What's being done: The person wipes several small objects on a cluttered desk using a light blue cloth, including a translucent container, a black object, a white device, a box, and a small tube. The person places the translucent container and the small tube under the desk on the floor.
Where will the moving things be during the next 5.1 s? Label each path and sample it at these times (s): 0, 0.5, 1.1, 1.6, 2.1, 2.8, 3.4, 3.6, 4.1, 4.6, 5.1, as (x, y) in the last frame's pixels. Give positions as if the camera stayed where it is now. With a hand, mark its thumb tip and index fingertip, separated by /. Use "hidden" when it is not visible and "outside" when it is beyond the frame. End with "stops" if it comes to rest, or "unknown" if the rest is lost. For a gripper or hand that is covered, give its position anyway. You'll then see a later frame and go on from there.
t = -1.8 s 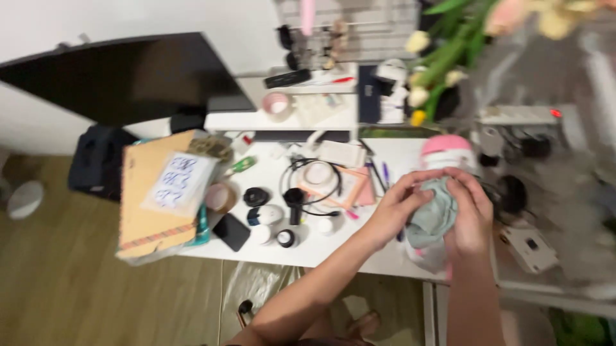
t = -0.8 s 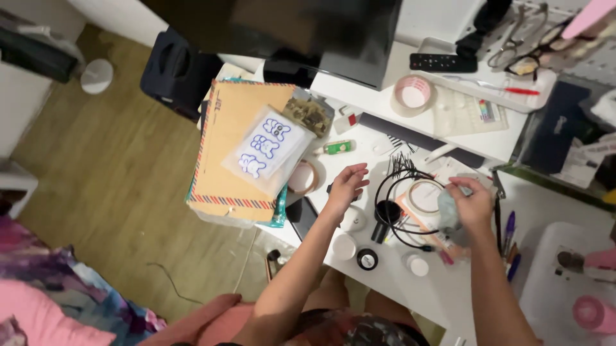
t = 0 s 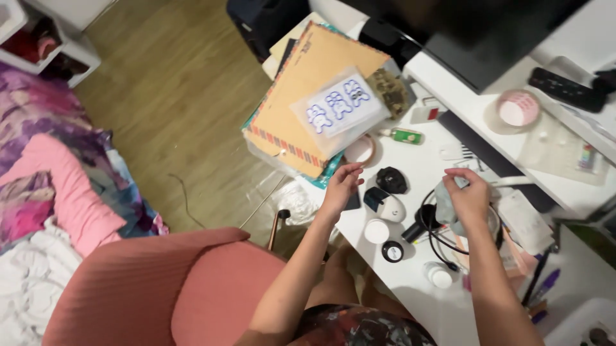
light blue cloth: (447, 204) (416, 179) (413, 192) (607, 153) (562, 193) outside (585, 170) (572, 182) (608, 134) (588, 159) (601, 200)
small spray bottle with green label: (405, 136) (405, 144) (400, 155) (504, 153) (478, 209) (512, 187) (546, 165) (507, 178) (512, 122) (527, 171) (563, 180)
left hand: (357, 172)/(360, 165) (344, 178)/(348, 172) (403, 161)/(392, 147) (527, 177)/(528, 142) (558, 239)/(532, 236) (603, 155)/(599, 155) outside/(610, 109) (571, 136)/(586, 156) (551, 105)/(588, 92) (592, 126)/outside outside
right hand: (446, 177)/(448, 172) (406, 152)/(414, 139) (403, 171)/(414, 154) outside outside outside (590, 186)/(556, 169) (589, 174)/(556, 171) (565, 172)/(588, 133) (589, 160)/(599, 162) outside

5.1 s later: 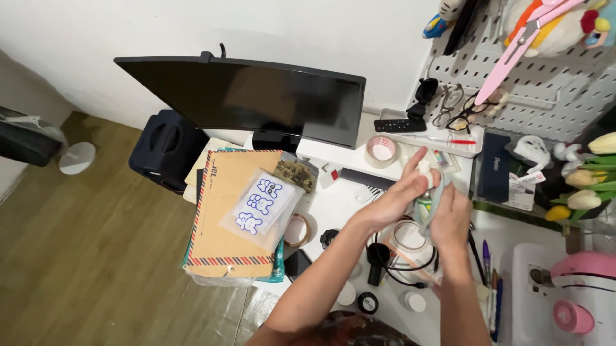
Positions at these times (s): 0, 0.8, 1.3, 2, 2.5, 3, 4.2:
light blue cloth: (435, 200) (452, 203) (454, 179) (432, 179) (455, 174) (461, 186) (438, 188)
small spray bottle with green label: (425, 192) (425, 176) (418, 183) (415, 186) (424, 181) (418, 179) (416, 182)
left hand: (417, 171)/(429, 157) (403, 170)/(413, 161) (397, 179)/(402, 170) (416, 185)/(419, 180) (407, 182)/(410, 168) (395, 178)/(398, 167) (420, 184)/(425, 189)
right hand: (452, 183)/(438, 177) (461, 177)/(449, 171) (470, 174)/(460, 178) (445, 168)/(438, 182) (464, 174)/(451, 172) (475, 168)/(460, 184) (439, 185)/(450, 187)

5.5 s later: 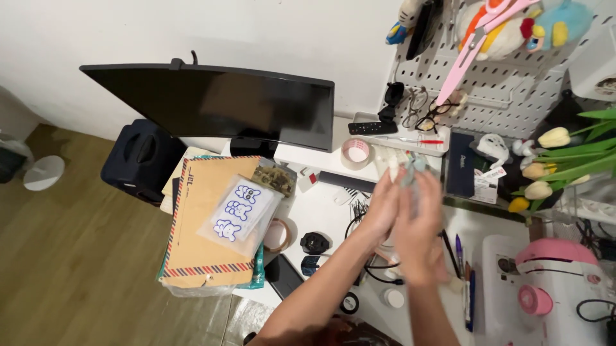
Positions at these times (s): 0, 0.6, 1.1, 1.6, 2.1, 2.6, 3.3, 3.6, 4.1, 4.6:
light blue cloth: (414, 178) (399, 205) (421, 204) (411, 186) (393, 215) (429, 210) (482, 222) (409, 194) (427, 235) (437, 214)
small spray bottle with green label: (397, 175) (391, 186) (398, 188) (389, 185) (388, 189) (393, 205) (396, 236) (400, 175) (431, 204) (397, 187)
left hand: (399, 169)/(413, 165) (392, 164)/(398, 146) (386, 187)/(390, 180) (381, 181)/(385, 176) (393, 193)/(394, 188) (386, 185)/(395, 199) (402, 198)/(417, 244) (400, 175)/(410, 173) (439, 208)/(451, 197) (373, 165)/(390, 161)
right hand: (405, 189)/(416, 174) (377, 215)/(396, 180) (433, 179)/(421, 184) (403, 194)/(415, 174) (408, 187)/(398, 198) (448, 190)/(426, 197) (427, 198)/(422, 199) (420, 192)/(419, 181) (441, 188)/(430, 183) (434, 194)/(423, 193)

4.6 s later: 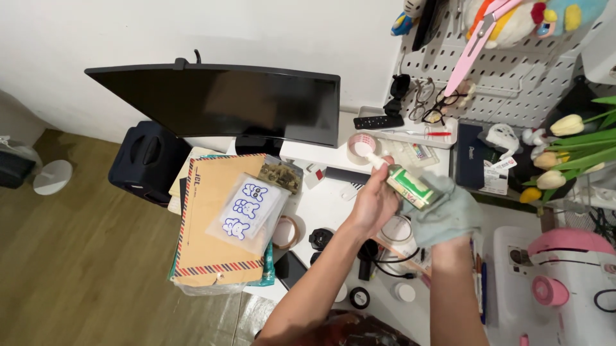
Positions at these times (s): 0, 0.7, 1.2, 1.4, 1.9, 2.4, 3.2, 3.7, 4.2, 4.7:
light blue cloth: (448, 211) (454, 203) (489, 270) outside outside outside outside outside outside outside
small spray bottle with green label: (406, 185) (430, 193) (487, 240) outside outside outside outside outside outside outside
left hand: (381, 163)/(399, 158) (422, 208)/(421, 194) (475, 242)/(476, 225) outside/(584, 332) outside outside outside outside outside outside
right hand: (444, 191)/(433, 190) (479, 177)/(453, 185) (525, 237)/(514, 251) outside outside outside outside outside outside outside

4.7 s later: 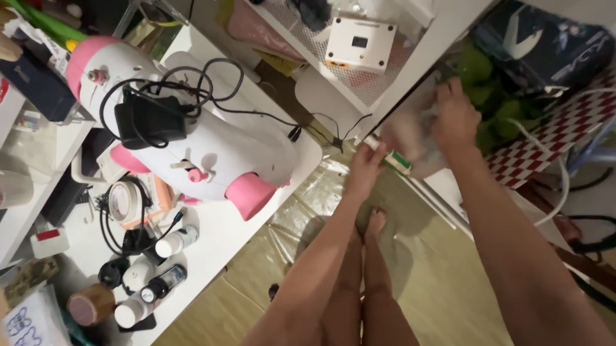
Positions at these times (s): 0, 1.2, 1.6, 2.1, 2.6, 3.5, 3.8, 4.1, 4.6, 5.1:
light blue cloth: (433, 135) (441, 149) (510, 143) (527, 132) (486, 158) (439, 195) (436, 193) (433, 195) (432, 191) (435, 200)
small spray bottle with green label: (393, 159) (383, 145) (385, 136) (434, 134) hidden hidden hidden hidden hidden hidden
translucent container lid: (412, 136) (419, 152) (457, 130) (491, 83) (438, 159) (448, 137) (449, 136) (449, 135) (446, 138) (444, 131)
left hand: (384, 147)/(385, 147) (403, 134)/(393, 137) (396, 130)/(383, 130) (421, 122)/(416, 124) (404, 145)/(403, 129) (414, 124)/(416, 103) (412, 128)/(418, 102) (409, 132)/(415, 102) (432, 135)/(429, 102) (417, 153)/(404, 141)
right hand: (437, 121)/(438, 97) (431, 138)/(423, 117) (491, 124)/(504, 110) (533, 88)/(553, 81) (488, 134)/(520, 96) (436, 177)/(460, 151) (434, 176)/(467, 139) (429, 175)/(466, 136) (426, 173)/(461, 136) (443, 175)/(462, 152)

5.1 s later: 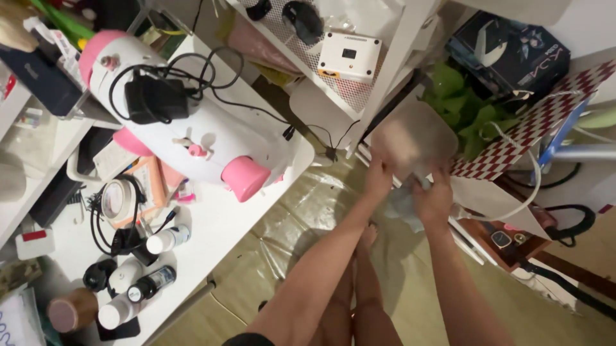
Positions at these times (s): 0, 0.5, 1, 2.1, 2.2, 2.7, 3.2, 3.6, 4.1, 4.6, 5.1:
light blue cloth: (406, 202) (367, 182) (321, 113) (273, 55) (250, 65) outside outside outside outside outside outside
translucent container lid: (414, 139) (375, 134) (375, 134) (375, 134) (375, 134) (375, 134) hidden hidden hidden hidden hidden
white and yellow mini projector: (349, 56) (349, 56) (323, 54) (292, 7) outside outside outside outside outside outside outside
left hand: (392, 160)/(380, 150) (349, 160)/(354, 147) (294, 101)/(285, 82) (218, 74)/(181, 33) (170, 80)/(119, 36) outside outside outside outside outside outside
right hand: (413, 179)/(429, 158) (374, 155)/(378, 141) (295, 82)/(309, 57) (246, 47)/outside (219, 56)/outside outside outside outside outside outside outside

